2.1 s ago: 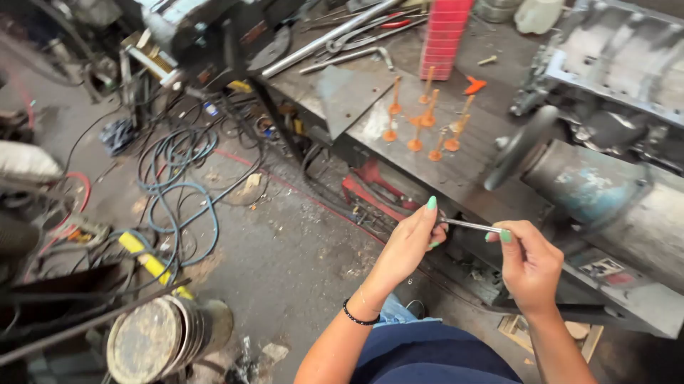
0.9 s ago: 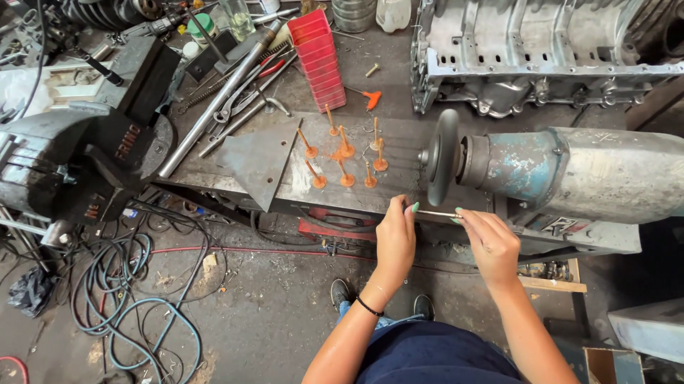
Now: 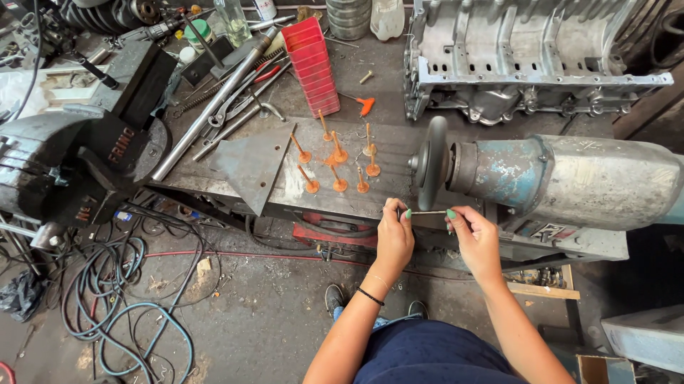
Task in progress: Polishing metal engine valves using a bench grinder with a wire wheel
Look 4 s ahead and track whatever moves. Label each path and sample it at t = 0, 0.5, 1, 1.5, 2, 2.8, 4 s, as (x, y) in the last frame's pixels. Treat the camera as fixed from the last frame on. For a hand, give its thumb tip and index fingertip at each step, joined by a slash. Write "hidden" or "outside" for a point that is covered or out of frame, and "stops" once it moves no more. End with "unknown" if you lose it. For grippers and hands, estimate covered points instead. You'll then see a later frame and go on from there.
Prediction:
polished steel engine valve: (425, 212) (425, 212) (426, 233) (423, 216) (419, 212) (416, 212) (413, 212)
left hand: (404, 211)/(403, 207) (405, 210)/(403, 207) (407, 233)/(400, 216) (402, 210)/(403, 206) (394, 206)/(396, 201) (391, 205)/(393, 201) (386, 203)/(395, 211)
right hand: (450, 211)/(444, 217) (450, 210)/(445, 217) (454, 232)/(449, 233) (451, 218)/(447, 221) (444, 213)/(441, 217) (441, 213)/(442, 216) (436, 214)/(453, 224)

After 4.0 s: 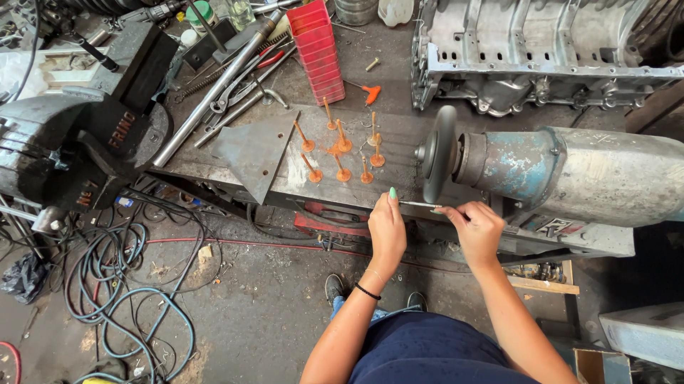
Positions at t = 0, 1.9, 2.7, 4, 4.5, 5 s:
polished steel engine valve: (417, 204) (259, 209) (248, 165) (241, 146) stops
polished steel engine valve: (264, 94) (264, 94) (264, 94) (264, 94) (266, 90) (242, 129)
left hand: (390, 194)/(399, 202) (227, 211)/(235, 205) (242, 158)/(256, 161) (221, 223)/(225, 210) (199, 240)/(203, 227) (195, 215)/(198, 203)
right hand: (440, 206)/(457, 217) (463, 280)/(449, 226) (231, 158)/(228, 152) (286, 170)/(286, 157) (256, 84)/(256, 79) (228, 111)/(227, 111)

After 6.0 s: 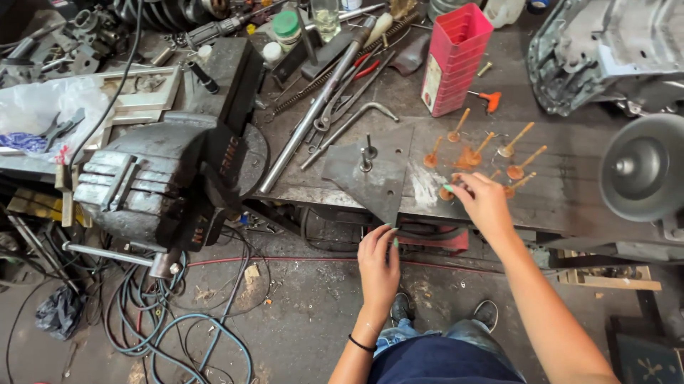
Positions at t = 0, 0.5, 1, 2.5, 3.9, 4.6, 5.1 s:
rusty engine valve: (449, 189) (499, 226) (485, 243) (647, 317) (659, 297) (648, 241) (636, 227)
left hand: (395, 244)/(395, 230) (467, 232)/(466, 206) (475, 244)/(458, 226) (557, 264)/(629, 257) (661, 298)/(656, 264) (626, 251)/(613, 227) (598, 240)/(590, 225)
right hand: (448, 189)/(453, 181) (530, 219)/(523, 220) (500, 262)/(494, 257) (662, 342)/(651, 338) (663, 311)/(653, 306) (675, 245)/(674, 245) (678, 233)/(672, 238)

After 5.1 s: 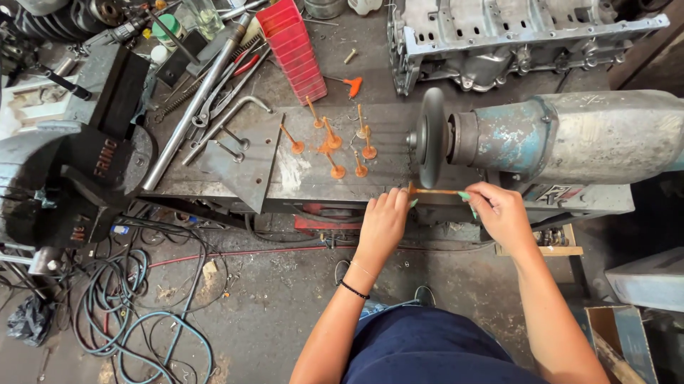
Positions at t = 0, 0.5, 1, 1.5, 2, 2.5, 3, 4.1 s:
rusty engine valve: (433, 191) (441, 188) (440, 186) (430, 199) (437, 193) (443, 190) (453, 192) (426, 193)
left hand: (411, 205)/(405, 193) (415, 204)/(413, 194) (411, 203)/(412, 195) (403, 196)/(404, 196) (409, 195)/(410, 181) (419, 192)/(417, 184) (420, 206)/(425, 184) (399, 201)/(397, 183)
right hand: (465, 193)/(461, 198) (475, 188)/(472, 196) (474, 184)/(472, 194) (462, 199)/(457, 201) (470, 198)/(465, 197) (479, 189)/(474, 193) (485, 186)/(481, 194) (459, 191)/(455, 204)

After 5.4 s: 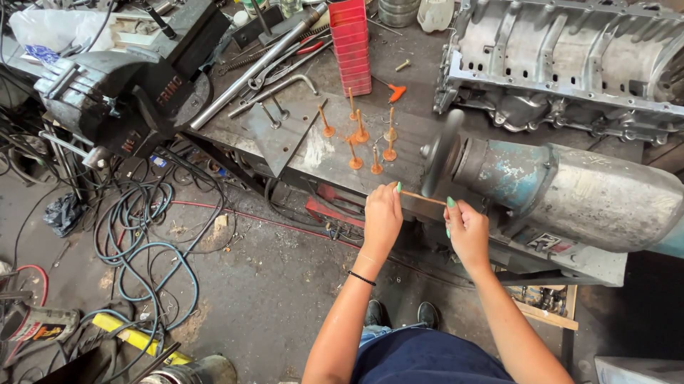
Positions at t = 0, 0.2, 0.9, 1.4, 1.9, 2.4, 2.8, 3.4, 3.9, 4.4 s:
left hand: (397, 190)/(398, 186) (396, 190)/(398, 186) (400, 188)/(399, 199) (398, 191)/(400, 195) (399, 194)/(407, 185) (404, 196)/(407, 181) (403, 189)/(405, 187) (409, 190)/(409, 196) (403, 191)/(405, 198) (399, 194)/(402, 181)
right hand: (449, 202)/(446, 223) (449, 202)/(447, 223) (452, 200)/(450, 226) (452, 200)/(451, 225) (455, 206)/(451, 212) (459, 206)/(453, 217) (457, 203)/(452, 223) (464, 203)/(459, 224) (461, 201)/(457, 221) (455, 203)/(450, 210)

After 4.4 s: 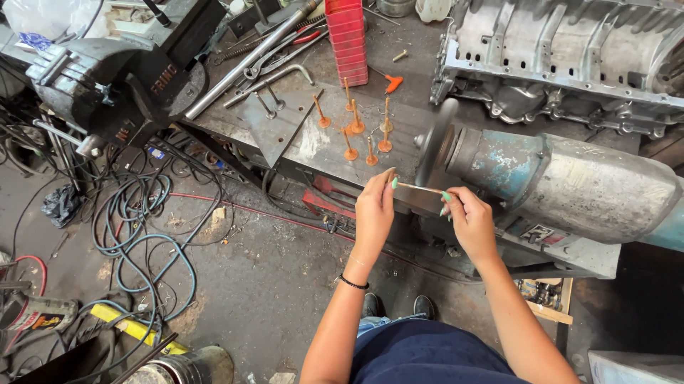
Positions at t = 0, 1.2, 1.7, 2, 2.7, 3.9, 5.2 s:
rusty engine valve: (417, 188) (411, 187) (412, 186) (417, 188) (411, 188) (413, 202) (413, 189)
left hand: (392, 183)/(394, 170) (386, 181)/(388, 168) (390, 176)/(393, 168) (393, 178)/(396, 173) (385, 180)/(389, 183) (390, 192)/(389, 196) (384, 174)/(387, 192)
right hand: (447, 193)/(442, 200) (437, 194)/(438, 196) (441, 197)/(441, 200) (447, 197)/(445, 202) (441, 191)/(439, 201) (442, 202)/(440, 207) (443, 191)/(458, 202)

